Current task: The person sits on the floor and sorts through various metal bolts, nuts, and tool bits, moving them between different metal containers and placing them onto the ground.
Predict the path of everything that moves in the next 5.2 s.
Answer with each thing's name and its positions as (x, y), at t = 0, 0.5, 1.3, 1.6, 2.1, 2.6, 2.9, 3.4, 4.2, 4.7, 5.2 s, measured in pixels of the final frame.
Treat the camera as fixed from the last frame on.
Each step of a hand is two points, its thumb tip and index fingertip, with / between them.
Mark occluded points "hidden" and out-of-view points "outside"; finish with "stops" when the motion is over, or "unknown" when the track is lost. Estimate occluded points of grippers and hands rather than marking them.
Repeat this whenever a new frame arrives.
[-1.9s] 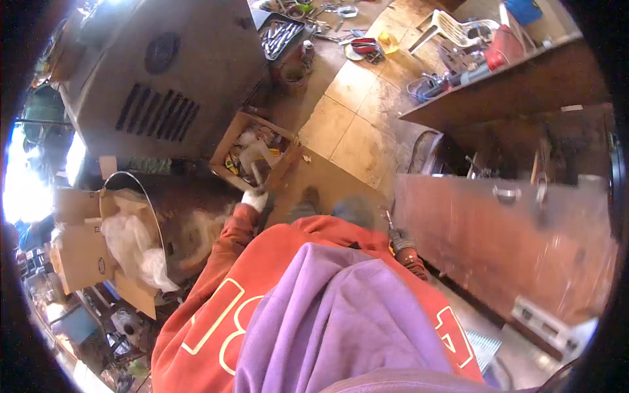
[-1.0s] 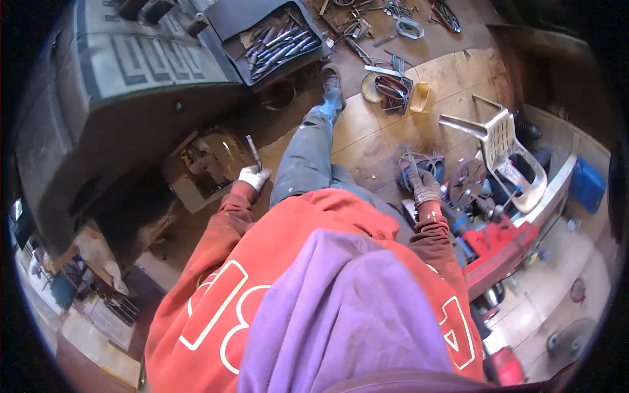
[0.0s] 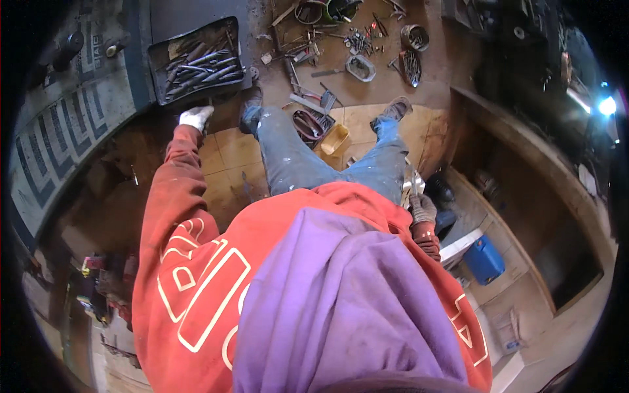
steel vernier caliper: (413, 182) (449, 114) (431, 75) (395, 38) (363, 29) (371, 33) (371, 32) (370, 31) (367, 32) stops
maroon oval container of wrenches: (308, 125) (308, 125) (308, 125) (308, 125) (293, 130) (306, 103) (316, 56) (320, 52) stops
round gold tin lid: (286, 121) (286, 121) (286, 121) (286, 121) (286, 121) (286, 121) (286, 121) (287, 120) (255, 136) (235, 146) (235, 146)
small black rectangular tray of drill bits: (320, 129) (320, 129) (320, 129) (320, 129) (320, 129) (320, 129) (320, 129) (320, 129) (320, 129) (320, 129) (294, 125)
left hand: (212, 106)/(210, 113) (310, 232)/(303, 236) (362, 135)/(357, 136) (339, 129)/(337, 134) (301, 141)/(307, 136) (319, 118)/(321, 117) (319, 71)/(321, 70) (302, 121)/(300, 124) (312, 147)/(312, 149) (309, 139)/(314, 141) (311, 105)/(306, 111)
right hand: (411, 194)/(412, 194) (449, 122)/(450, 122) (440, 84)/(438, 79) (407, 42)/(402, 36) (373, 27)/(369, 22) (381, 31)/(381, 30) (383, 28)/(381, 25) (381, 29)/(379, 25) (381, 33)/(377, 30) stops

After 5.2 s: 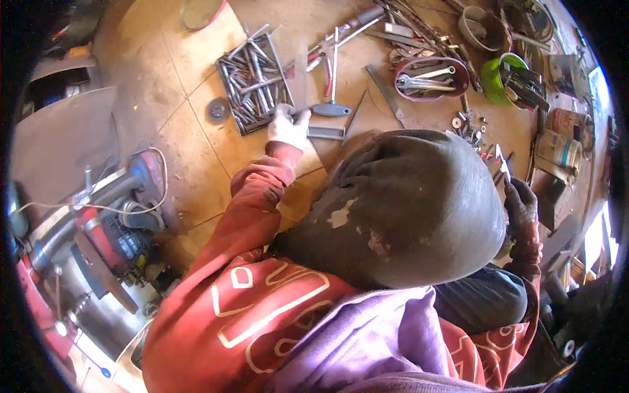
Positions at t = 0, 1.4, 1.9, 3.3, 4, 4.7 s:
steel vernier caliper: (503, 165) hidden (420, 286) (455, 292) stops
small black rectangular tray of drill bits: (255, 83) hidden (314, 87) stops
handful of bolts, bits and washers: hidden hidden hidden (483, 191) (479, 197) (476, 203)
left hand: (310, 110)/(294, 109) (554, 187)/(550, 161) (549, 156)/(548, 155) (485, 145)/(502, 187) (478, 170)/(477, 200) (484, 157)/(491, 199)
right hand: (508, 187)/(507, 181) (435, 281)/(432, 281) (410, 287)/(407, 287) (473, 214)/(480, 208) (474, 209)/(474, 203) (485, 236)/(490, 228)

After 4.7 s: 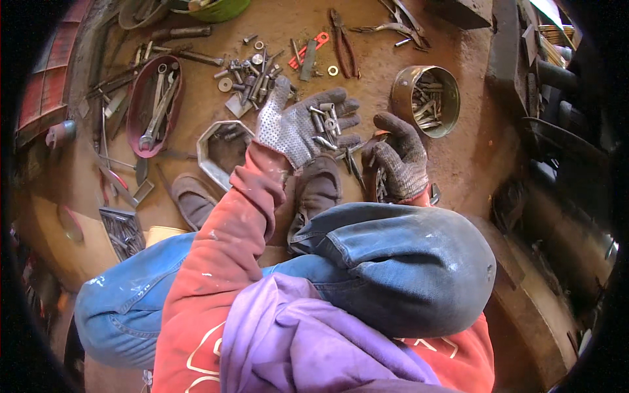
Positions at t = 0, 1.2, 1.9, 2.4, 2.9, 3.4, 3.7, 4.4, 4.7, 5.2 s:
handful of bolts, bits and washers: (325, 125) (339, 126) (336, 133) (342, 125) (336, 129) (324, 125) (330, 124) (327, 119) stops
short steel tool bit: hidden hidden hidden hidden (354, 124) (411, 172) (411, 179) (408, 171) (407, 170) hidden
left hand: (272, 78)/(345, 95) (281, 79)/(357, 98) (327, 95)/(354, 102) (329, 96)/(359, 97) (323, 100)/(354, 102) (306, 93)/(340, 100) (314, 89)/(346, 96) (309, 85)/(343, 93) (306, 87)/(341, 93) (300, 78)/(342, 91)
right hand: (378, 145)/(381, 125) (370, 154)/(360, 152) (366, 173)/(360, 156) (347, 146)/(356, 134) (361, 142)/(360, 139) (412, 185)/(405, 182) (414, 191)/(407, 185) (410, 184)/(402, 177) (410, 184)/(402, 179) (412, 186)/(401, 190)

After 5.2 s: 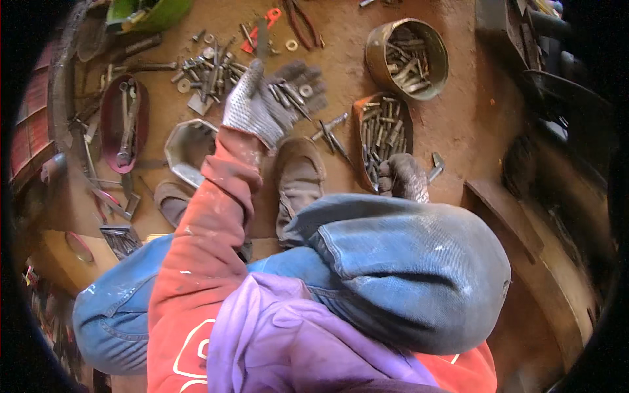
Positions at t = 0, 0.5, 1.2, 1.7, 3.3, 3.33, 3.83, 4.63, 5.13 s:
handful of bolts, bits and washers: (289, 97) (310, 98) (312, 109) (332, 107) (323, 73) (314, 74) hidden hidden hidden
left hand: (254, 62)/(305, 67) (254, 57)/(336, 68) (282, 67)/(344, 86) (280, 63)/(348, 84) (326, 64)/(336, 59) (314, 60)/(326, 55) unknown
right hand: (404, 159)/(394, 164) (322, 127)/(325, 109) (327, 121)/(329, 110) (384, 147)/(372, 134) (367, 129)/(366, 100) (358, 126)/(354, 98) unknown

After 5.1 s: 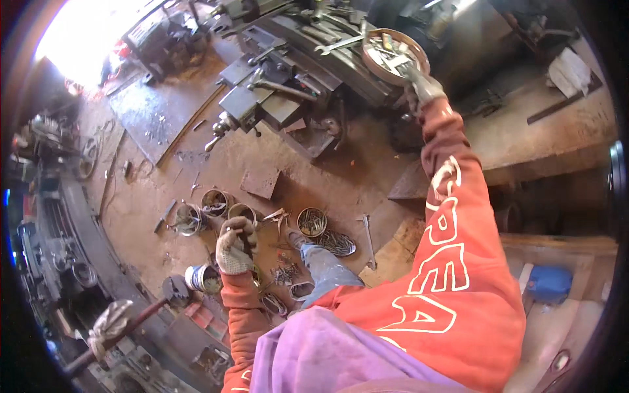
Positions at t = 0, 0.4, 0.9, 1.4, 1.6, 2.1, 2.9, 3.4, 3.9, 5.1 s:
handful of bolts, bits and washers: (242, 241) (245, 218) (248, 232) (253, 224) (251, 233) (208, 197) (153, 144) hidden hidden hidden
handful of short shiny metal bits: hidden (313, 182) (297, 207) (300, 200) (294, 201) (305, 187) (322, 144) (265, 120) hidden hidden
left hand: (227, 229)/(240, 222) (227, 212)/(242, 197) (215, 230)/(242, 205) (220, 227)/(242, 206) (234, 225)/(246, 219) (237, 225)/(243, 225) (144, 136)/(145, 134) (181, 6)/(179, 2) outside outside
right hand: (408, 69)/(406, 78) (340, 143)/(304, 161) (319, 163)/(281, 187) (317, 163)/(288, 181) (300, 167)/(288, 185) (300, 176)/(300, 180) (318, 125)/(316, 121) (272, 105)/(272, 109) (272, 117)/(273, 118) (269, 116)/(266, 118)

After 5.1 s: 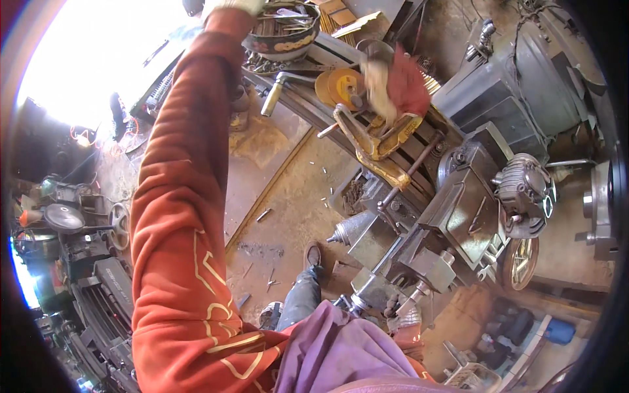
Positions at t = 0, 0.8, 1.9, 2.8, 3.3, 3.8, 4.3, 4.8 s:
dark patterned bowl of tools: (282, 31) outside hidden hidden hidden hidden hidden hidden
round copper-colored tin of tool bits: (521, 261) (521, 261) (521, 261) (540, 298) (536, 315) (528, 323) (527, 268) hidden
shallow round metal tray of drill bits: hidden hidden hidden (526, 279) (526, 279) (513, 288) (480, 333) outside
left hand: (253, 12)/(240, 6) (254, 15)/(241, 15) (368, 324)/(355, 315) (485, 282)/(485, 259) (501, 240)/(492, 231) (492, 262)/(479, 254) (446, 304)/(446, 294) outside
right hand: (401, 296)/(398, 299) (400, 298)/(397, 298) (523, 268)/(511, 273) (541, 301)/(538, 301) (531, 315)/(529, 325) (529, 321)/(524, 335) (525, 266)/(525, 277) (498, 301)/(494, 306)

